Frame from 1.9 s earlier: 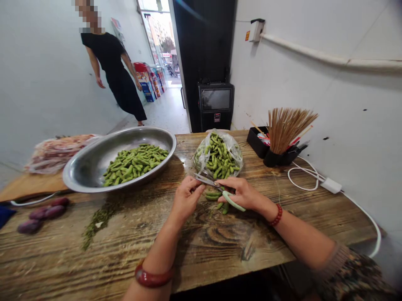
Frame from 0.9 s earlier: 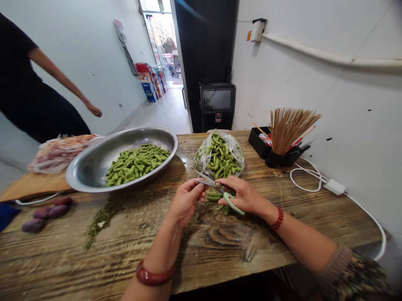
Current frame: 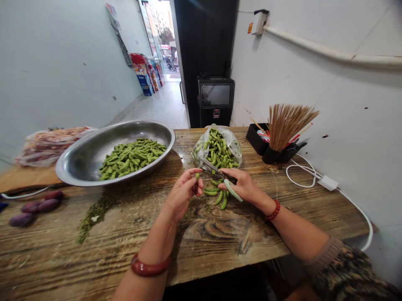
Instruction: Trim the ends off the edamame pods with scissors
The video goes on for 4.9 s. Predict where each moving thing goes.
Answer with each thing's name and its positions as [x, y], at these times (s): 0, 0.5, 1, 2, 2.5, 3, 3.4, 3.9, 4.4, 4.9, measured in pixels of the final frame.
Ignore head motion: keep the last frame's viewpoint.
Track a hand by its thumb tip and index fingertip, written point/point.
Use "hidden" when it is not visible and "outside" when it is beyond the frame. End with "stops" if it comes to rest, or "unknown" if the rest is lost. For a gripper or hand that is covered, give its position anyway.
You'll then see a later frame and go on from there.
scissors with pale green handles: [223, 177] [221, 179] [221, 179] [219, 183] [218, 183] [218, 181] [218, 184] [220, 179] [217, 185] [218, 185]
green edamame pod: [211, 189] [211, 189] [211, 189] [196, 176] [195, 178] [197, 176] [196, 175] [199, 178] [195, 180] [194, 182]
left hand: [199, 179]/[201, 174] [206, 188]/[210, 190] [211, 193]/[209, 193] [198, 176]/[194, 175] [201, 177]/[198, 176] [202, 178]/[199, 176] [200, 177]/[197, 175] [200, 177]/[200, 175] [203, 179]/[201, 176] [205, 181]/[204, 178]
right hand: [219, 187]/[218, 172] [218, 189]/[216, 173] [218, 188]/[217, 172] [216, 195]/[214, 174] [216, 196]/[213, 177] [216, 195]/[214, 176] [214, 196]/[213, 178] [217, 191]/[216, 174] [217, 197]/[212, 177] [217, 198]/[213, 179]

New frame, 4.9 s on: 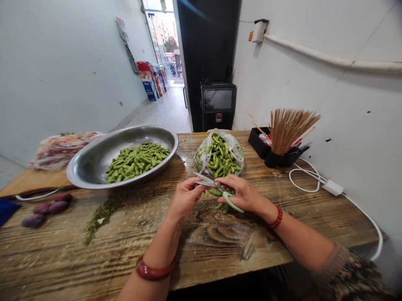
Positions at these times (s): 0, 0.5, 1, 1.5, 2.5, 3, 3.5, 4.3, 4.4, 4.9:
scissors with pale green handles: [220, 189] [220, 189] [227, 178] [225, 179] [220, 187] stops
green edamame pod: hidden [215, 193] [215, 193] [211, 192] [199, 183] [199, 184] [198, 185] [200, 178] stops
left hand: [208, 185]/[206, 181] [209, 185]/[209, 186] [209, 187]/[210, 189] [212, 193]/[214, 195] [208, 182]/[207, 181] [209, 183]/[210, 182] [208, 184]/[205, 184] [203, 180]/[198, 179] stops
right hand: [219, 202]/[215, 183] [219, 201]/[215, 184] [222, 187]/[222, 172] [222, 190]/[221, 174] [219, 201]/[215, 180] [218, 202]/[216, 182] [219, 199]/[216, 182] stops

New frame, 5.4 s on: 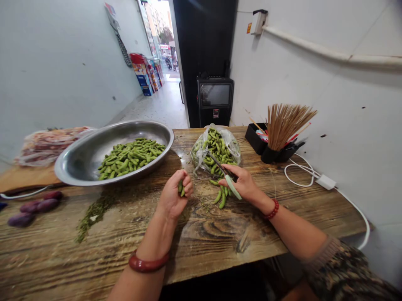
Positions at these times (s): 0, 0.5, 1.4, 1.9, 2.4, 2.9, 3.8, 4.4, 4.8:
scissors with pale green handles: [224, 172] [224, 172] [221, 175] [220, 180] [216, 183] [215, 183] [220, 178] [217, 181] [217, 182]
green edamame pod: [218, 196] [219, 193] [192, 181] [193, 174] [189, 179] [193, 181] [194, 175] stops
left hand: [189, 172]/[188, 176] [218, 198]/[219, 197] [202, 180]/[200, 183] [199, 177]/[201, 173] [203, 179]/[197, 179] [206, 180]/[205, 180] [196, 175]/[196, 174] [198, 176]/[196, 175] [200, 177]/[200, 177]
right hand: [219, 182]/[219, 167] [218, 182]/[219, 167] [218, 184]/[218, 169] [216, 190]/[214, 174] [214, 196]/[211, 175] [214, 198]/[211, 177] [215, 190]/[214, 174] [214, 196]/[212, 174] [214, 195]/[213, 175]

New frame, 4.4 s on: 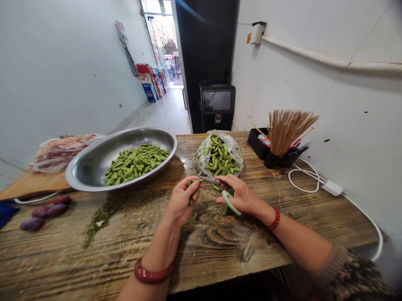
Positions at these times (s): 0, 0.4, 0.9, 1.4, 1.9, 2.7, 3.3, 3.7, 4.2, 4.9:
scissors with pale green handles: [220, 187] [221, 188] [219, 190] [228, 178] [224, 186] [231, 176] [224, 183] [220, 188] [220, 190] [223, 185]
green edamame pod: [197, 181] [200, 182] [191, 195] [190, 194] hidden hidden hidden hidden hidden hidden
green edamame pod: hidden hidden hidden [216, 189] [216, 189] [215, 191] [202, 181] [194, 186] [195, 187] [195, 182]
left hand: [201, 182]/[199, 181] [203, 183]/[203, 183] [196, 179]/[195, 180] [196, 178]/[192, 185] [203, 182]/[201, 183] [214, 193]/[215, 194] [206, 184]/[208, 181] [208, 186]/[202, 184] [207, 184]/[207, 182] [203, 181]/[201, 184]
right hand: [217, 202]/[215, 180] [217, 201]/[216, 181] [218, 203]/[214, 184] [225, 187]/[226, 176] [221, 193]/[219, 181] [225, 182]/[224, 170] [221, 193]/[220, 177] [219, 200]/[216, 182] [219, 200]/[217, 184] [220, 196]/[218, 180]

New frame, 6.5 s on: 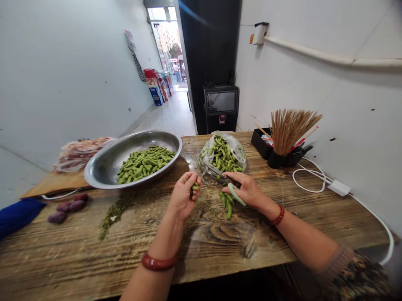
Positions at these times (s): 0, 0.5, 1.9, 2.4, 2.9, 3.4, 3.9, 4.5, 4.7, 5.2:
scissors with pale green handles: [227, 181] [232, 172] [237, 169] [235, 170] [236, 168] [238, 169] [239, 168] [238, 167] [237, 167] [233, 174]
green edamame pod: [229, 210] [229, 210] [229, 210] [229, 210] [229, 210] [229, 210] [229, 210] [229, 210] [229, 210] [204, 210]
green edamame pod: hidden hidden [236, 198] [236, 198] [236, 198] [236, 198] [223, 190] [209, 181] [205, 183] [203, 185]
left hand: [198, 174]/[196, 178] [173, 148]/[166, 136] [123, 205]/[114, 199] [189, 177]/[191, 169] [198, 181]/[202, 174] [243, 232]/[248, 212] [248, 202]/[240, 182] [208, 183]/[213, 179] [203, 182]/[207, 180] [208, 212]/[204, 212]
right hand: [224, 191]/[223, 175] [227, 180]/[229, 166] [231, 177]/[233, 163] [230, 177]/[232, 164] [230, 177]/[232, 162] [232, 175]/[234, 161] [232, 175]/[234, 160] [232, 175]/[234, 161] [232, 175]/[234, 161] [228, 182]/[229, 167]

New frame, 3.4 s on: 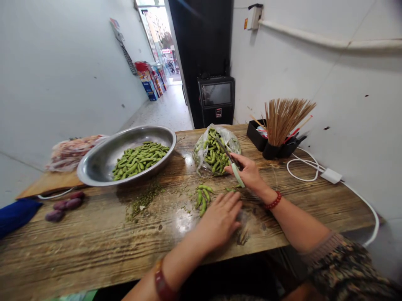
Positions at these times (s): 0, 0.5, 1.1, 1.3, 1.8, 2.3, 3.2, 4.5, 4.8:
scissors with pale green handles: [231, 161] [231, 160] [230, 160] [230, 160] [226, 167] [225, 168] [215, 181] stops
green edamame pod: [203, 208] [203, 208] [203, 208] [203, 208] [199, 203] [200, 174] [191, 175] [192, 181] [191, 182]
green edamame pod: [230, 190] [217, 183] [203, 175] [200, 177] [197, 179] hidden hidden hidden hidden
left hand: [237, 222]/[242, 203] [242, 194]/[234, 175] [202, 177]/[207, 173] [198, 176]/[202, 174] [203, 205]/[200, 205] [203, 178]/[203, 176] [197, 178]/[200, 175] [203, 182]/[204, 183] [203, 182]/[203, 182]
right hand: [225, 168]/[227, 154] [225, 168]/[227, 153] [225, 168]/[227, 154] [225, 168]/[227, 154] [221, 175]/[222, 160] [220, 176]/[221, 161] [214, 196]/[210, 175] [214, 198]/[209, 178] [215, 198]/[210, 179]

